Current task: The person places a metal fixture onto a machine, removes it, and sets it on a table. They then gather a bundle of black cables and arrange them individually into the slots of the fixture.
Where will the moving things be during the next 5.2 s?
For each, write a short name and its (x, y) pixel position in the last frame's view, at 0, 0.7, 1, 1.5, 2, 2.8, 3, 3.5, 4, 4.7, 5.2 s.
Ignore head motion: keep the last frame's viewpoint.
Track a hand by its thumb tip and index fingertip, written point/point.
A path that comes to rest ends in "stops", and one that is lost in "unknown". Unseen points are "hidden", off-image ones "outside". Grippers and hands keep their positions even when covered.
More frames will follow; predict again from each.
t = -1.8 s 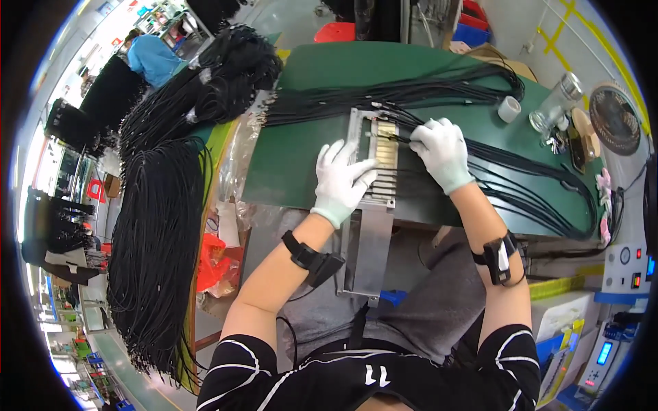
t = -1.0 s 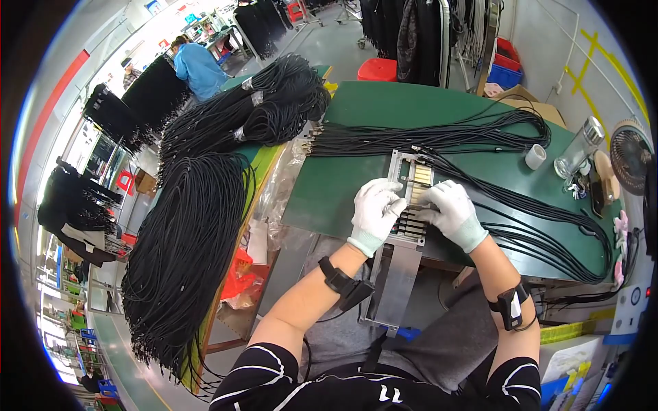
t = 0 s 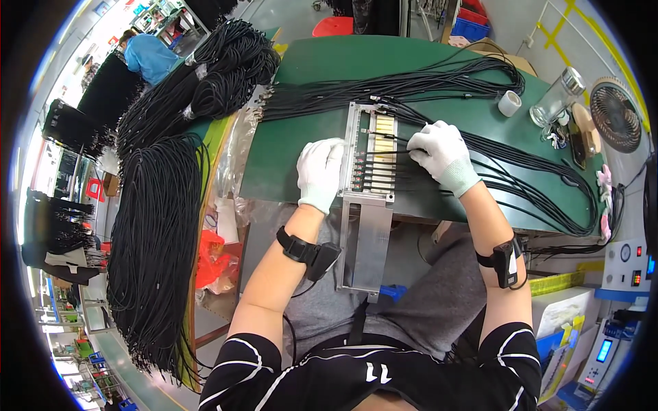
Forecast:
metal fixture with hinged lid: (370, 154) (371, 154) (371, 154) (371, 154) (372, 153) (388, 148) stops
left hand: (339, 147)/(340, 146) (375, 168)/(375, 153) (358, 150)/(353, 146) (347, 146)/(342, 147) (343, 142)/(342, 140) (376, 163)/(374, 147) (384, 168)/(384, 151) (383, 146)/(376, 144) (384, 152)/(381, 149) (384, 153)/(381, 149) (367, 139)/(363, 137)
right hand: (413, 153)/(416, 149) (409, 139)/(414, 134) (401, 149)/(401, 141) (389, 157)/(391, 148) (408, 150)/(411, 146) (405, 148)/(408, 143) (420, 125)/(427, 120) (415, 145)/(418, 137) (399, 156)/(402, 147) (398, 159)/(399, 149) (417, 149)/(419, 145)

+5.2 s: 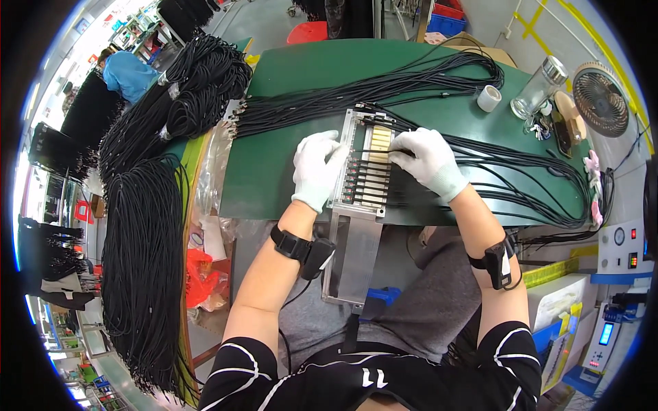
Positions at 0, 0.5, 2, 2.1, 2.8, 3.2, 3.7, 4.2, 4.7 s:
left hand: (342, 148)/(339, 146) (344, 148)/(343, 146) (367, 155)/(364, 155) (366, 153)/(364, 154) (358, 153)/(360, 152) (343, 140)/(342, 137) (336, 140)/(339, 139) (369, 156)/(369, 145) (374, 165)/(375, 151)
right hand: (395, 155)/(397, 151) (396, 154)/(398, 152) (385, 166)/(382, 150) (385, 165)/(382, 148) (374, 163)/(374, 152) (393, 152)/(394, 147) (396, 148)/(398, 143) (389, 148)/(393, 144) (406, 134)/(410, 130)

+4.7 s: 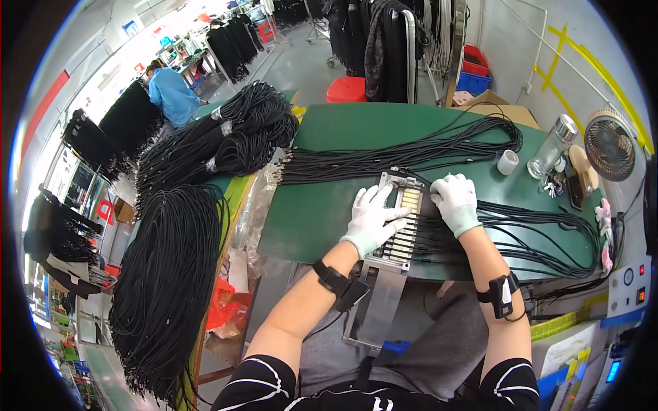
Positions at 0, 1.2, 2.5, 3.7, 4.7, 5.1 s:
metal fixture with hinged lid: (397, 221) (394, 221) (397, 232) stops
left hand: (403, 223)/(404, 211) (377, 194)/(374, 190) (399, 226)/(400, 218) (374, 197)/(371, 194) (393, 209)/(388, 201) (399, 213)/(391, 212)
right hand: (432, 197)/(436, 194) (424, 205)/(427, 205) (432, 197)/(438, 193) (429, 211)/(430, 207) (425, 204)/(428, 199) (405, 221)/(408, 211)

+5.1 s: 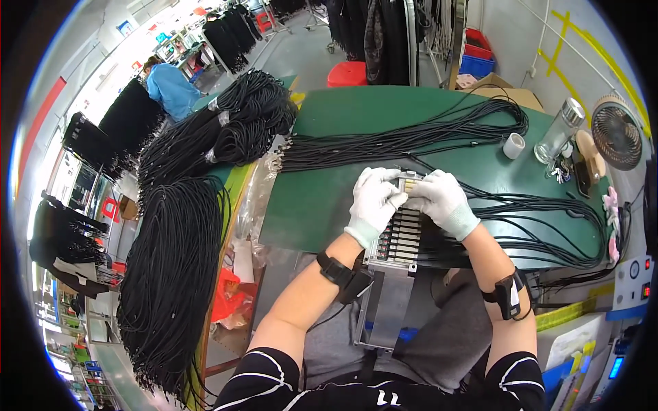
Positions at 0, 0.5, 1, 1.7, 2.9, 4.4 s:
left hand: (403, 199)/(394, 198) (402, 198)/(394, 196) (400, 198)/(394, 197) (376, 181)/(376, 178) (394, 190)/(388, 189) (376, 178)/(373, 178)
right hand: (409, 207)/(411, 196) (408, 206)/(409, 198) (412, 206)/(411, 197) (428, 192)/(430, 188) (406, 198)/(411, 188) (423, 187)/(425, 184)

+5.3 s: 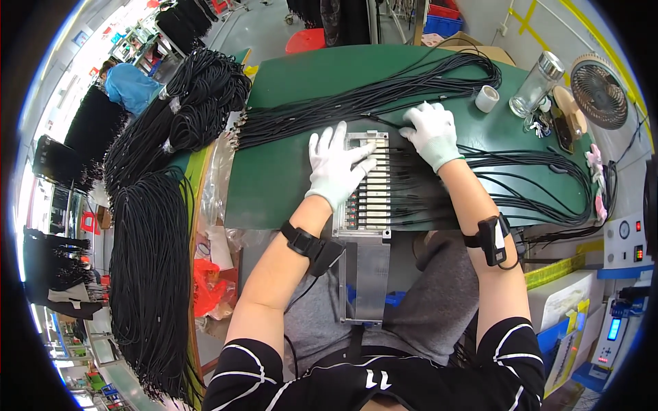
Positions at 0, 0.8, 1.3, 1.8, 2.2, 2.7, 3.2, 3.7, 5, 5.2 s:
metal fixture with hinged lid: (364, 185) (363, 184) (362, 185) (362, 184) (362, 183) (361, 180) (371, 174) (339, 165) (373, 162) (378, 160)
metal fixture with hinged lid: hidden hidden hidden hidden hidden hidden hidden (554, 353) (399, 218) (397, 216)
bundle of black cables: (512, 179) (509, 180) (509, 179) (515, 187) (515, 187) (515, 187) (515, 187) (515, 187) (515, 187) (532, 181)
bundle of black cables: hidden hidden hidden hidden hidden hidden hidden (496, 360) (428, 275) (426, 272)
left hand: (371, 163)/(367, 145) (344, 143)/(336, 145) (335, 139)/(331, 138) (333, 139)/(332, 140) (332, 141)/(336, 138) (325, 136)/(332, 132) (331, 137)/(340, 131) (310, 131)/(318, 125) (370, 244)/(380, 226) (369, 243)/(380, 227)
right hand: (399, 130)/(406, 126) (384, 147)/(385, 139) (390, 137)/(391, 135) (387, 145)/(379, 137) (405, 187)/(381, 176) (381, 266)/(356, 245) (462, 188)/(461, 166) (562, 360)/(560, 363) (369, 138)/(378, 125) (354, 135)/(368, 124)

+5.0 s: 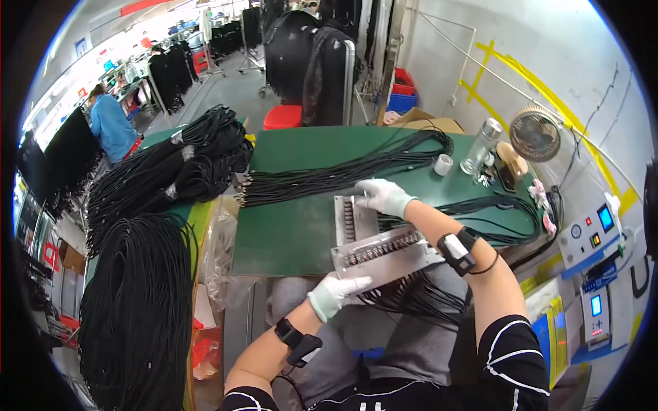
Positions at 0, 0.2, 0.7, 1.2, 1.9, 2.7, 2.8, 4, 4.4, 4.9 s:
metal fixture with hinged lid: (357, 220) (359, 219) (460, 221) hidden (550, 345) (548, 340) (549, 344) (562, 337) stops
metal fixture with hinged lid: (387, 258) (385, 256) (392, 266) (366, 215) (353, 213) (343, 210) (346, 211) (355, 213) (359, 225) (372, 231)
bundle of black cables: (483, 216) (482, 212) (498, 245) (513, 367) (505, 375) (507, 367) (508, 369) (538, 358) stops
bundle of black cables: (416, 298) (414, 295) (419, 309) (434, 299) (422, 296) (415, 296) (417, 297) (422, 297) (425, 295) (419, 284)
left hand: (366, 280)/(370, 267) (365, 279)/(370, 268) (360, 279)/(371, 253) (343, 222)/(350, 213) (325, 215)/(330, 208) (312, 213)/(319, 208) (315, 213)/(323, 209) (326, 212)/(331, 208) (330, 249)/(317, 214) (346, 256)/(321, 223)
right hand: (356, 199)/(361, 190) (341, 198)/(350, 190) (503, 206)/(507, 198) unknown

